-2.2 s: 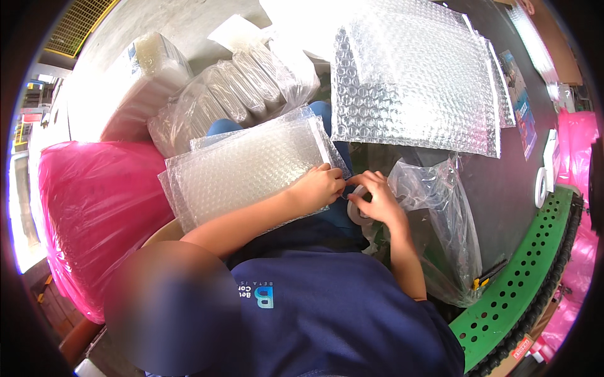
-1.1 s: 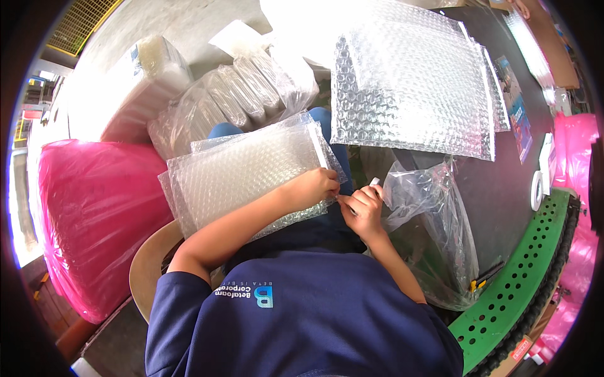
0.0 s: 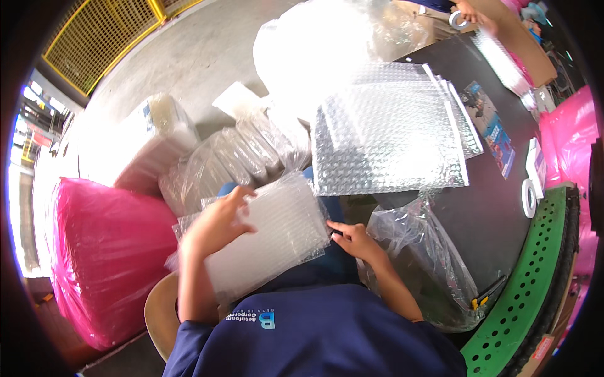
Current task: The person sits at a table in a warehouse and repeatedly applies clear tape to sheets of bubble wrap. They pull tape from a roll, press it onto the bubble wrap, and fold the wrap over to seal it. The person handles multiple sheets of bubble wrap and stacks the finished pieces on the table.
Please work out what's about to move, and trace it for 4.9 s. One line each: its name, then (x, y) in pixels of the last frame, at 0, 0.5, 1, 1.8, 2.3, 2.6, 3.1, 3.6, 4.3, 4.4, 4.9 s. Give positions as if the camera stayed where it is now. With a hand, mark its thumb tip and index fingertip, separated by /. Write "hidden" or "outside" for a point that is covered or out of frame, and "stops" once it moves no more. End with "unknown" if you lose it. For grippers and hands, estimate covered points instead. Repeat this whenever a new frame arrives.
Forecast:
white tape roll: (361, 265) (359, 261) (362, 267) (344, 244) (338, 263) (339, 268) (339, 268) (336, 267) stops
clear bubble wrap pouch: (264, 236) (270, 149) (398, 143) (385, 145) stops
left hand: (253, 235)/(249, 199) (311, 122)/(317, 110) (432, 109)/(428, 81) (301, 269)/(303, 268) (307, 270)/(312, 264) (289, 250)/(298, 230) (294, 184)/(297, 163) (296, 186)/(299, 164) stops
right hand: (335, 236)/(329, 220) (331, 238)/(327, 221) (334, 239)/(337, 217) (291, 275)/(308, 237) (316, 283)/(321, 236) (339, 271)/(333, 253) (326, 270)/(323, 251) (323, 270)/(325, 252) (323, 265)/(328, 254) stops

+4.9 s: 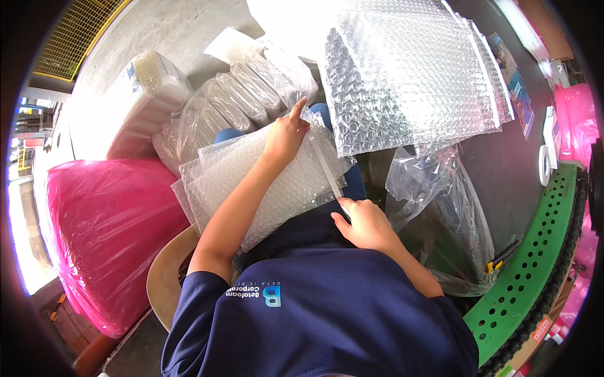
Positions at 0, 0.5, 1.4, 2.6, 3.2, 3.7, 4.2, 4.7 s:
white tape roll: (347, 213) (347, 213) (351, 194) (362, 194) (362, 199) (361, 199) (362, 193) (361, 193)
clear bubble wrap pouch: (406, 83) (406, 83) (406, 83) (406, 83) (406, 83) (406, 83) (401, 105) (397, 121)
clear bubble wrap pouch: (265, 181) (264, 181) (259, 178) (259, 179) (241, 189) outside (389, 75) (355, 111)
left hand: (305, 129)/(303, 99) (313, 137)/(312, 122) (335, 192)/(334, 188) (330, 194)/(330, 190) (268, 200)/(278, 189) (486, 99)/(514, 80) (351, 125)/(357, 109) (328, 164)/(291, 95)
right hand: (335, 215)/(341, 202) (335, 215)/(342, 206) (341, 198)/(343, 188) (346, 192)/(348, 191) (348, 189)/(348, 171) (345, 184)/(345, 171) (361, 181)/(355, 167) (364, 179)/(360, 168)

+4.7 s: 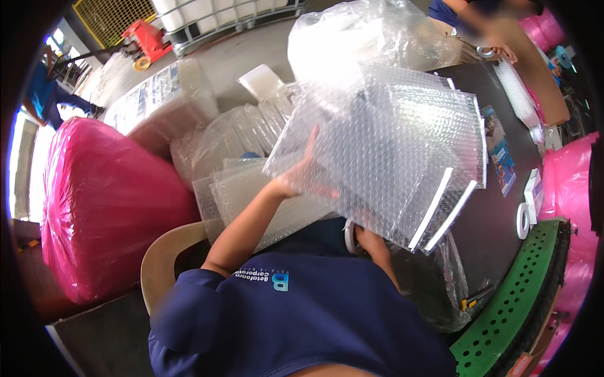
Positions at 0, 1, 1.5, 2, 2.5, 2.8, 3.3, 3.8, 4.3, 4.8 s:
white tape roll: (353, 236) (348, 234) (344, 231) (343, 217) (352, 223) (354, 227) (358, 234) (364, 230) stops
clear bubble wrap pouch: (363, 160) (431, 114) stops
clear bubble wrap pouch: (274, 205) (286, 197) (286, 201) (280, 200) (280, 200) (280, 201) stops
left hand: (335, 197)/(317, 137) (299, 195)/(283, 155) (288, 203)/(292, 160) (308, 201)/(308, 188) (314, 179)/(311, 178) (300, 161)/(296, 158) (322, 158)/(319, 155) (319, 161)/(315, 160) stops
right hand: (358, 224)/(356, 213) (355, 225)/(351, 212) (356, 225)/(358, 212) (348, 218)/(355, 214) (342, 221)/(345, 211) (348, 227)/(347, 216) (352, 238)/(351, 223) (360, 230)/(359, 219) stops

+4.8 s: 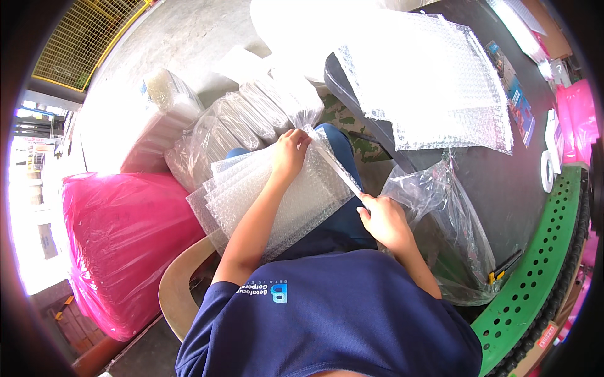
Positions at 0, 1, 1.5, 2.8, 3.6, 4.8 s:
white tape roll: (369, 207) (369, 207) (370, 206) (372, 195) (374, 200) (372, 209)
clear bubble wrap pouch: (281, 195) (281, 193) (278, 190) (276, 189) (276, 187) (419, 57)
left hand: (308, 139)/(304, 138) (307, 139)/(300, 136) (352, 202)/(355, 187) (352, 192)/(351, 189) (347, 191)/(348, 189) (457, 119)/(480, 95)
right hand: (363, 210)/(364, 196) (361, 208)/(362, 194) (367, 204)/(364, 195) (359, 194)/(360, 192) (361, 197)/(362, 198) (338, 209)/(340, 210)

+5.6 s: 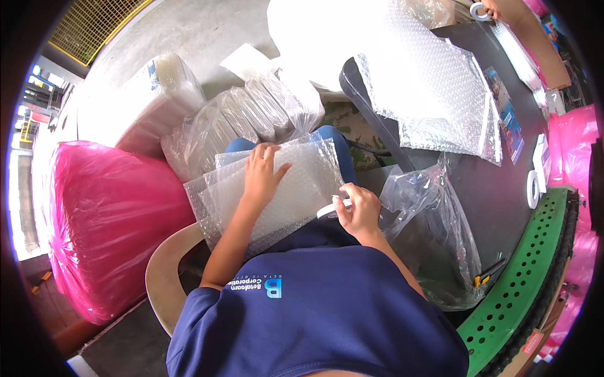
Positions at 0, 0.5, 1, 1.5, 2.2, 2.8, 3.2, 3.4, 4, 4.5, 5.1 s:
white tape roll: (336, 208) (331, 212) (350, 224) (359, 229) hidden hidden hidden hidden hidden hidden hidden
left hand: (289, 162)/(278, 147) (311, 205)/(310, 208) (291, 155)/(291, 150) (316, 148)/(315, 143) (316, 142)/(311, 114) (318, 143)/(312, 114) (318, 143)/(311, 114) (318, 143)/(311, 114) (314, 143)/(301, 114) (343, 204)/(349, 195) (343, 207)/(344, 202)
right hand: (332, 196)/(343, 195) (317, 212)/(333, 202) (331, 229)/(339, 202) (350, 230)/(352, 216) (345, 230)/(349, 206) (346, 231)/(351, 206) (347, 231)/(353, 206) (347, 231)/(352, 207) (348, 231)/(354, 206) (354, 226)/(356, 206) (352, 210)/(360, 201)

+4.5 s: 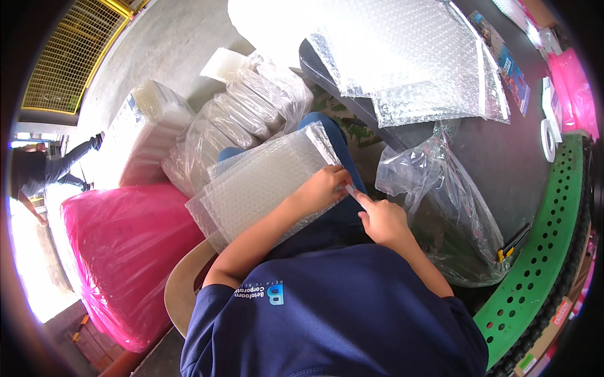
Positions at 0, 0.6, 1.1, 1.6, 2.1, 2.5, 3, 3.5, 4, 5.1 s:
white tape roll: hidden hidden hidden hidden (377, 218) (385, 204) (380, 225) (377, 221) (369, 221) (370, 224)
clear bubble wrap pouch: (271, 187) (272, 187) (272, 188) (270, 190) (271, 190) (273, 192) (195, 143) (398, 38) stops
left hand: (345, 192)/(349, 182) (347, 195)/(347, 189) (345, 192)/(345, 189) (342, 195)/(343, 191) (342, 196)/(343, 191) (338, 211)/(346, 193) (186, 180)/(193, 165) (468, 93)/(467, 72) (267, 168)/(247, 150) (304, 173)/(301, 171)
right hand: (360, 214)/(358, 192) (356, 196)/(362, 185) (355, 194)/(357, 190) (349, 192)/(351, 193) (349, 188)/(349, 194) (373, 170)/(368, 164) (348, 197)/(338, 177) (345, 194)/(336, 175) (356, 187)/(352, 154) (359, 228)/(351, 197)

